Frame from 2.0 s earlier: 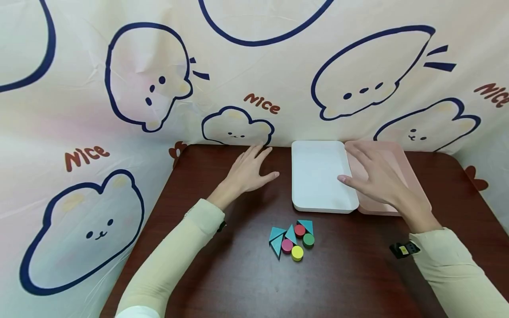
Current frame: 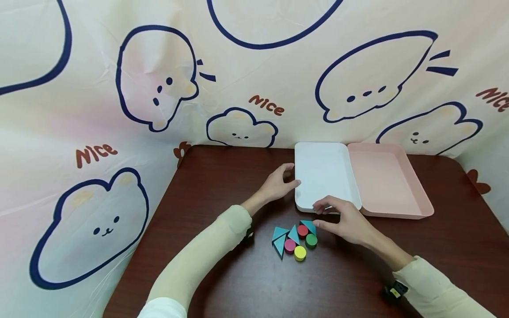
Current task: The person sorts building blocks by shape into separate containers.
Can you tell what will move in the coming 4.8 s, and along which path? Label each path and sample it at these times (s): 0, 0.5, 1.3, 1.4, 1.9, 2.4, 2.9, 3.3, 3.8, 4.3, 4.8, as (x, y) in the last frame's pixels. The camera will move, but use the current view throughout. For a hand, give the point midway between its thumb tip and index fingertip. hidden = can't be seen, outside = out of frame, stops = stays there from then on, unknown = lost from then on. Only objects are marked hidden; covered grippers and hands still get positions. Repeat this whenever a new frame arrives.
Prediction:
right hand: (309, 216) (306, 222) (305, 226) (305, 226) (305, 227) (305, 228) (305, 228) (305, 228) (305, 227) (309, 227) (311, 221)

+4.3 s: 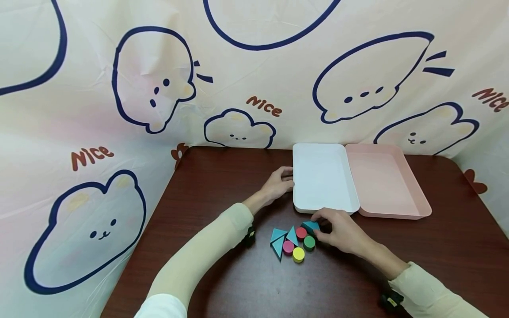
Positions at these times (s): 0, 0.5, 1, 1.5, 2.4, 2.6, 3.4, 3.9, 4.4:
teal triangular block: (311, 226) (314, 220) (316, 211) (319, 203) (325, 197) stops
right hand: (307, 228) (309, 222) (313, 212) (316, 203) (322, 196) (322, 197) (318, 196) (307, 199) (294, 207)

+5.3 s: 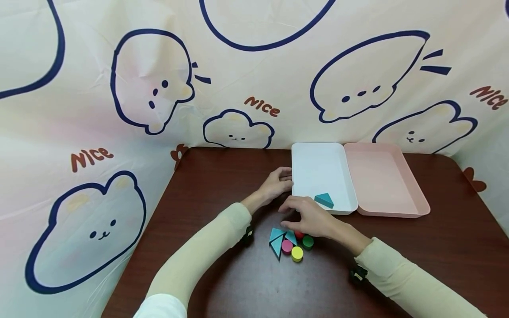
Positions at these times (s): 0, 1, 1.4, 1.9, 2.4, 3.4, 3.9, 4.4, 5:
teal triangular block: (276, 233) (276, 233) (275, 233) (274, 232) (274, 231) (272, 227) (276, 219) (284, 209) (294, 200)
right hand: (275, 219) (267, 231) (267, 233) (266, 231) (266, 230) (267, 225) (272, 217) (281, 207) (291, 198)

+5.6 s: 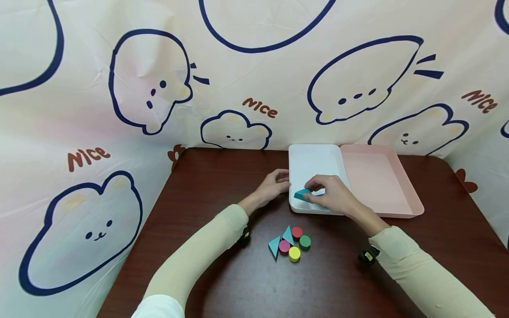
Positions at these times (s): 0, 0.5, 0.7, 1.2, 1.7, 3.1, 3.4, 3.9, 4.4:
right hand: (299, 194) (300, 193) (299, 195) (299, 197) (299, 197) (285, 211) (282, 217) (280, 225) (281, 231)

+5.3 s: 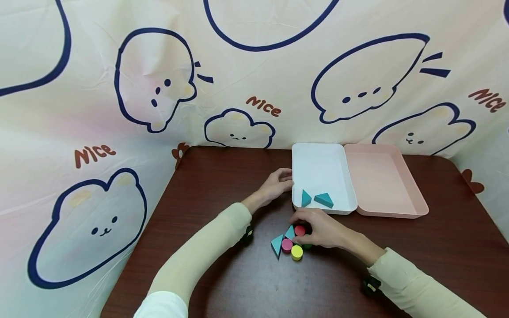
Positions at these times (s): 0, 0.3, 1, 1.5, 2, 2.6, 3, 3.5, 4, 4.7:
teal triangular block: (289, 233) (289, 233) (289, 231) (288, 230) (289, 230) (290, 230) (291, 227) (292, 218) (299, 205) (312, 195)
right hand: (285, 233) (285, 234) (285, 231) (285, 231) (283, 231) (282, 231) (283, 227) (284, 218) (292, 204) (305, 193)

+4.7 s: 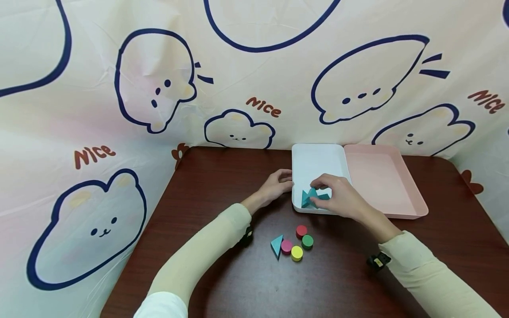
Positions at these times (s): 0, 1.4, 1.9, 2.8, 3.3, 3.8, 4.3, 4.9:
teal triangular block: (312, 195) (329, 191) (334, 193) (337, 195) (337, 196) (336, 196) (335, 196) hidden
right hand: (305, 194) (323, 187) (330, 188) (332, 190) (332, 191) (332, 192) (328, 192) (301, 200)

